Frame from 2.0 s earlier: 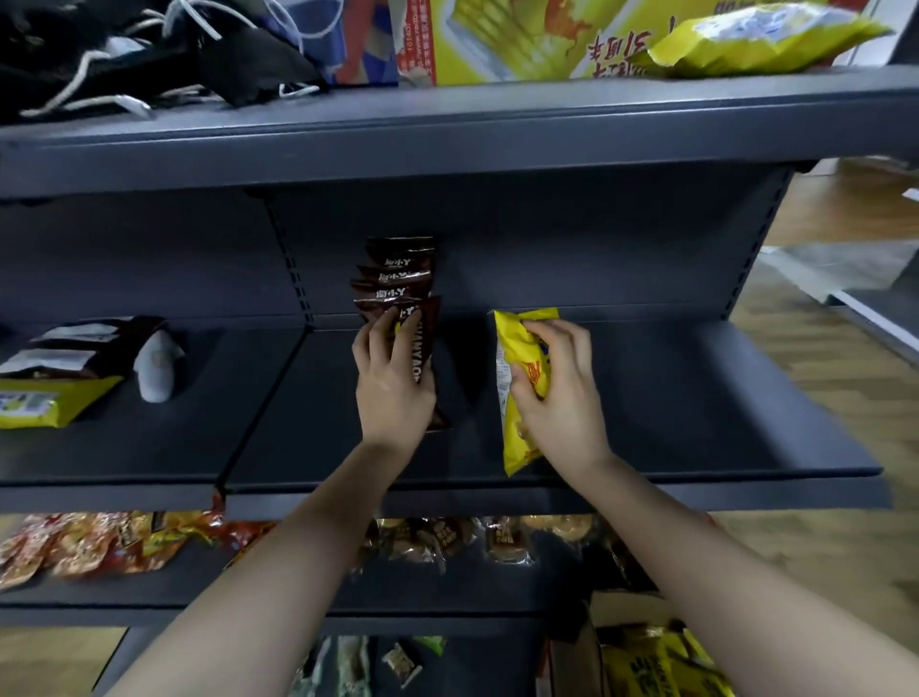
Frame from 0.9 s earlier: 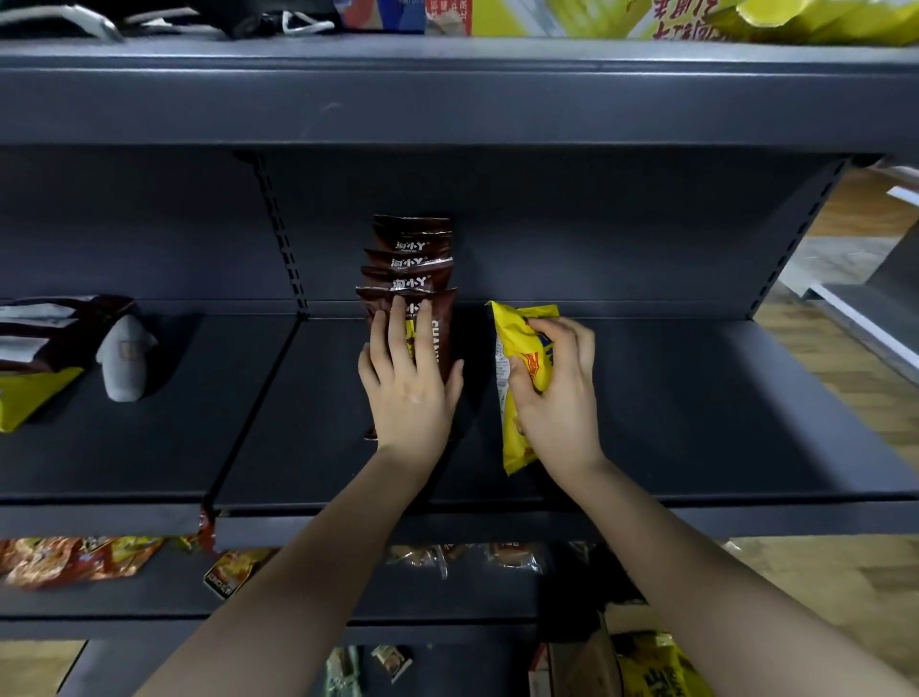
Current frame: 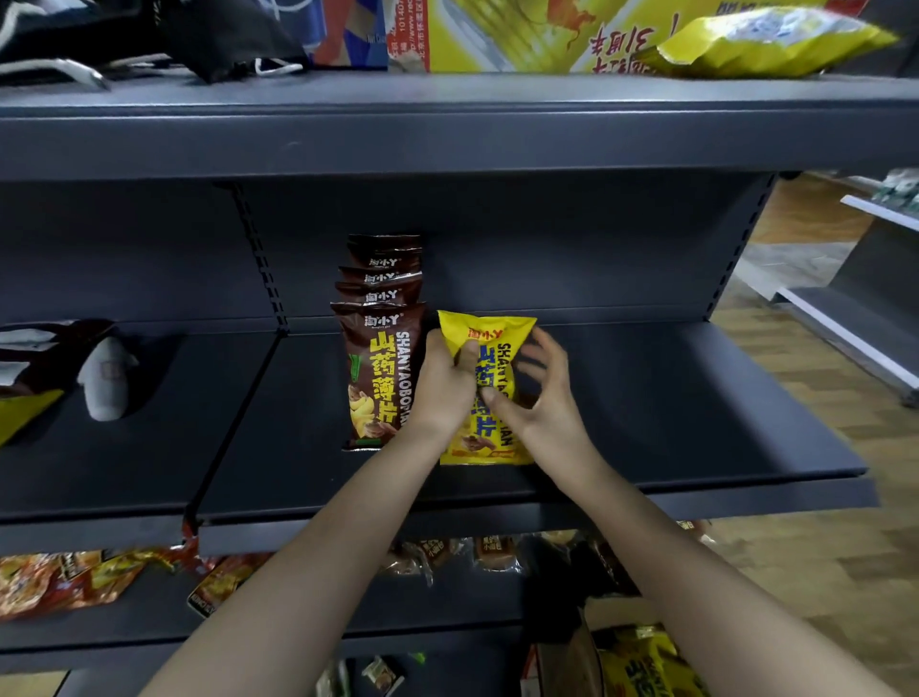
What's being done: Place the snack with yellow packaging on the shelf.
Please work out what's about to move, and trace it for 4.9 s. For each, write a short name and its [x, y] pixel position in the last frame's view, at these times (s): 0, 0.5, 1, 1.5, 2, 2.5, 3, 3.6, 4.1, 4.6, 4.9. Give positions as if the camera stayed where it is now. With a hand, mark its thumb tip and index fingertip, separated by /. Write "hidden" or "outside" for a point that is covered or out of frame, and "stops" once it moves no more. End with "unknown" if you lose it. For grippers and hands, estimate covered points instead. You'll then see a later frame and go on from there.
yellow yam chips bag: [487, 388] [491, 363] [479, 319] [459, 298] stops
left hand: [472, 338]/[467, 337] [471, 314]/[467, 322] [468, 347]/[457, 329] [463, 325]/[444, 297] [452, 313]/[432, 295] [472, 323]/[470, 312] [374, 332]/[394, 301] [337, 318]/[378, 324] [340, 291]/[375, 290] [332, 288]/[380, 294] [331, 309]/[379, 311]
right hand: [482, 393]/[528, 331] [483, 404]/[491, 382] [473, 353]/[483, 345] [459, 323]/[466, 329] [460, 318]/[470, 322] [477, 336]/[479, 330] [393, 410]/[415, 357] [374, 422]/[407, 334] [377, 364]/[401, 323] [378, 363]/[406, 319] [371, 402]/[409, 329]

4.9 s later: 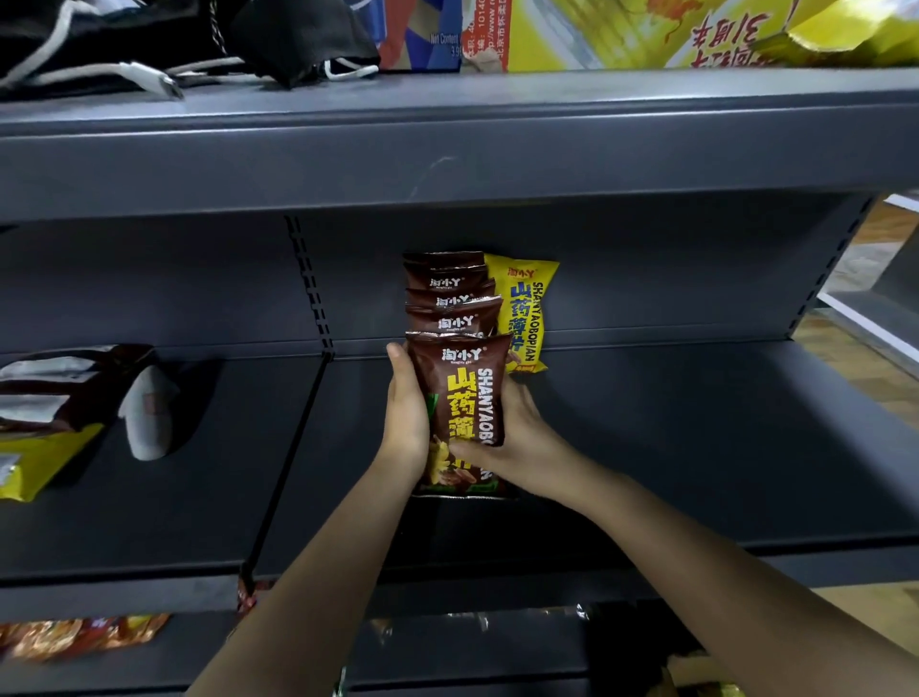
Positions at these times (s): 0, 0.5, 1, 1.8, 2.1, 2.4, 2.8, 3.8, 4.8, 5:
left hand: [398, 339]/[447, 339] [403, 357]/[449, 372] [406, 406]/[417, 407] [771, 687]/[784, 681] outside outside outside outside outside outside
right hand: [443, 444]/[477, 358] [445, 462]/[478, 365] [508, 455]/[510, 414] [835, 640]/[801, 620] [895, 689]/[859, 666] outside outside outside outside outside

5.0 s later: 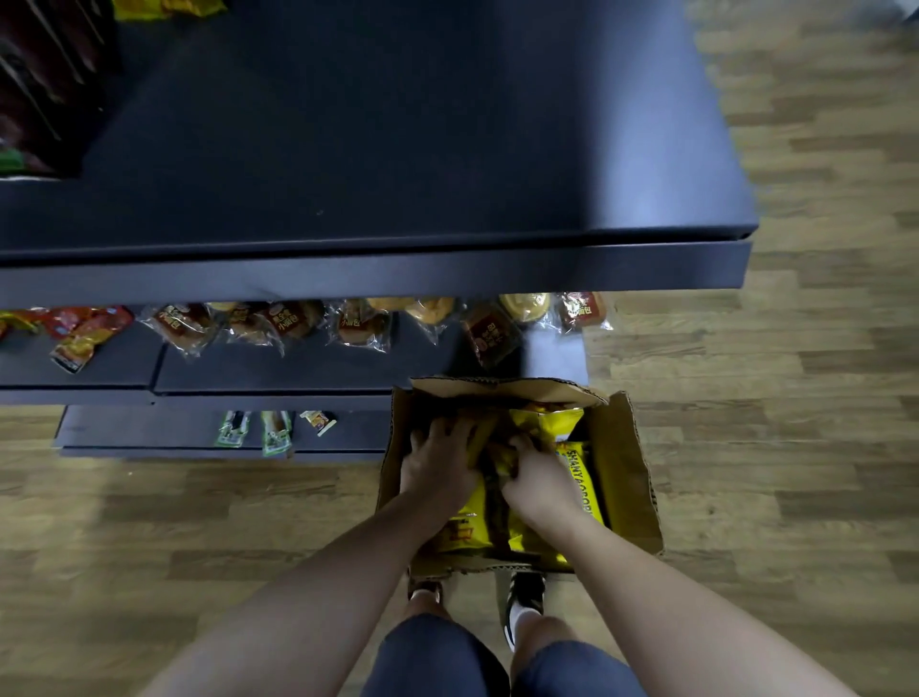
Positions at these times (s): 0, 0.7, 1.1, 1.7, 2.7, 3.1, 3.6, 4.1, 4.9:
yellow yam chips bag: [465, 479] [402, 476] [341, 488] [141, 250] outside outside outside outside outside
yellow yam chips bag: [527, 486] [508, 497] [489, 494] [333, 285] outside outside outside outside outside
left hand: [472, 466]/[467, 415] [412, 478]/[389, 413] [360, 495]/[322, 433] [192, 267]/[59, 147] outside outside outside outside [149, 24]/outside
right hand: [504, 477]/[509, 434] [485, 466]/[484, 415] [460, 473]/[456, 406] [302, 252]/[286, 113] outside outside outside outside outside

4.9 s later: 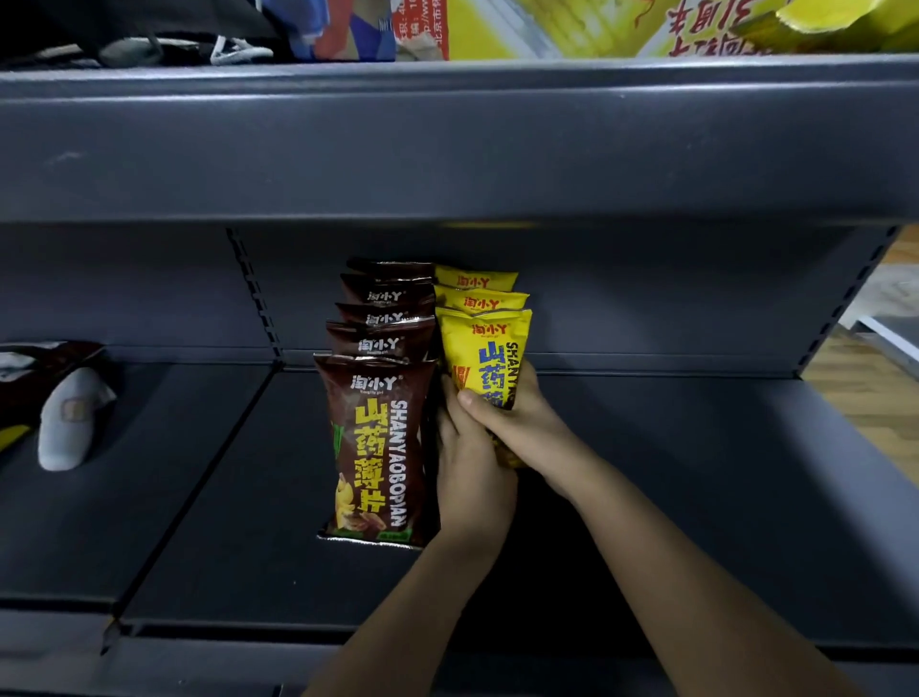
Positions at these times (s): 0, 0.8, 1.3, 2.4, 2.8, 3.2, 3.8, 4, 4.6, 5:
left hand: [507, 430]/[449, 368] [503, 413]/[449, 366] [510, 411]/[487, 351] [598, 547]/[578, 521] outside/[717, 652] outside outside outside outside outside
right hand: [461, 389]/[486, 353] [475, 390]/[479, 363] [471, 418]/[471, 396] [623, 509]/[617, 472] [791, 646]/[765, 594] outside outside outside outside outside

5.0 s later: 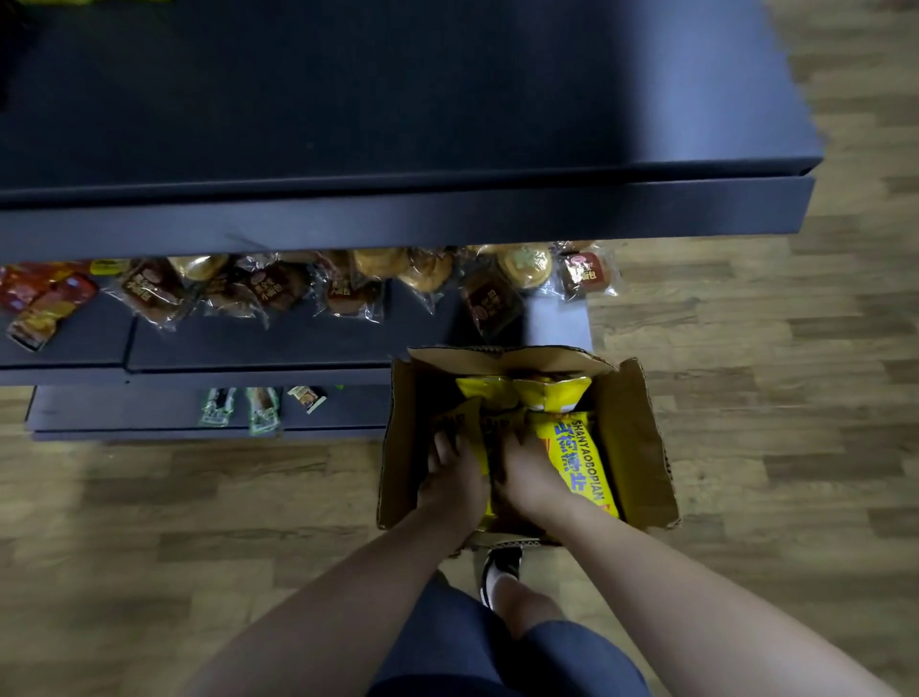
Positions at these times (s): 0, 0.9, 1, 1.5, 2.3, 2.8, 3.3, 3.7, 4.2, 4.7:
yellow yam chips bag: [462, 457] [469, 461] [469, 461] [473, 466] [466, 468] [459, 455] [423, 443] [373, 438] [208, 451] outside
yellow yam chips bag: [507, 463] [507, 467] [511, 466] [525, 471] [523, 472] [531, 468] [521, 469] [492, 468] [388, 493] [186, 197]
left hand: [484, 471]/[458, 425] [467, 462]/[468, 390] [465, 462]/[473, 391] [483, 470]/[474, 415] [474, 454]/[486, 403] [468, 445]/[472, 387] [435, 448]/[429, 385] [392, 451]/[374, 383] [236, 458]/[144, 385] [35, 190]/outside
right hand: [491, 469]/[498, 423] [487, 448]/[491, 416] [492, 444]/[492, 421] [506, 479]/[507, 422] [521, 459]/[507, 421] [520, 459]/[512, 409] [495, 444]/[491, 392] [465, 438]/[460, 375] [332, 440]/[291, 347] [87, 84]/outside

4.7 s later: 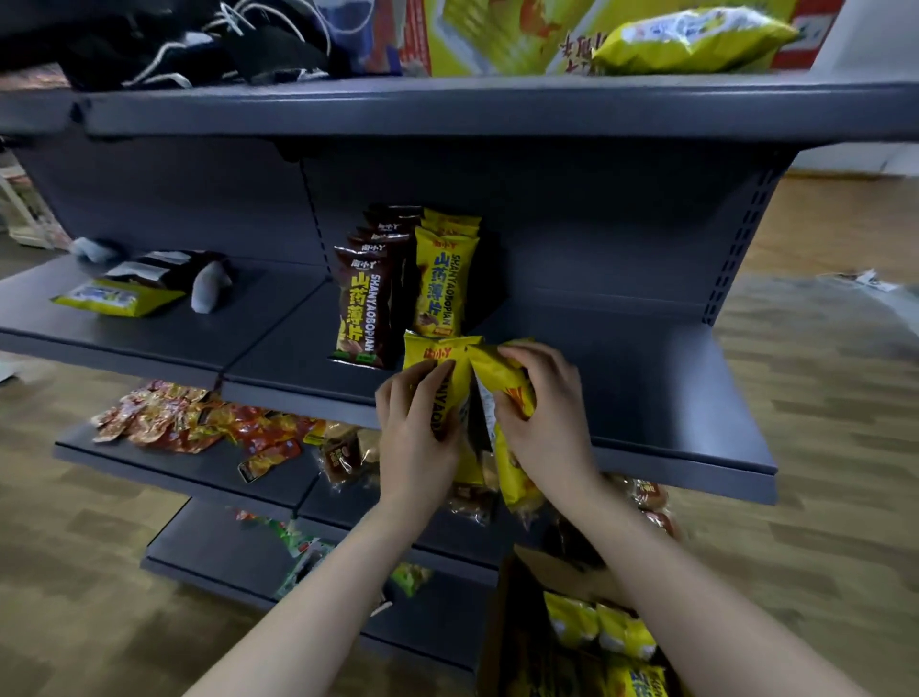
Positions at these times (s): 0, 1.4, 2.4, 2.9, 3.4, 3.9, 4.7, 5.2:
yellow yam chips bag: [442, 405] [435, 297] [426, 246] stops
yellow yam chips bag: [507, 425] [474, 305] [433, 303] [431, 305] [429, 307] [432, 315] [434, 320] [426, 315]
left hand: [452, 412]/[446, 361] [456, 307]/[442, 268] [414, 290]/[420, 277] [436, 298]/[421, 271] [434, 295]/[420, 267] [451, 303]/[416, 272] [374, 306]/[369, 269] [369, 309]/[348, 298]
right hand: [496, 393]/[498, 349] [473, 283]/[477, 248] [424, 288]/[446, 260] [458, 284]/[448, 278] [448, 277]/[440, 278] [416, 353]/[435, 306] [404, 345]/[443, 315] [399, 346]/[442, 303]

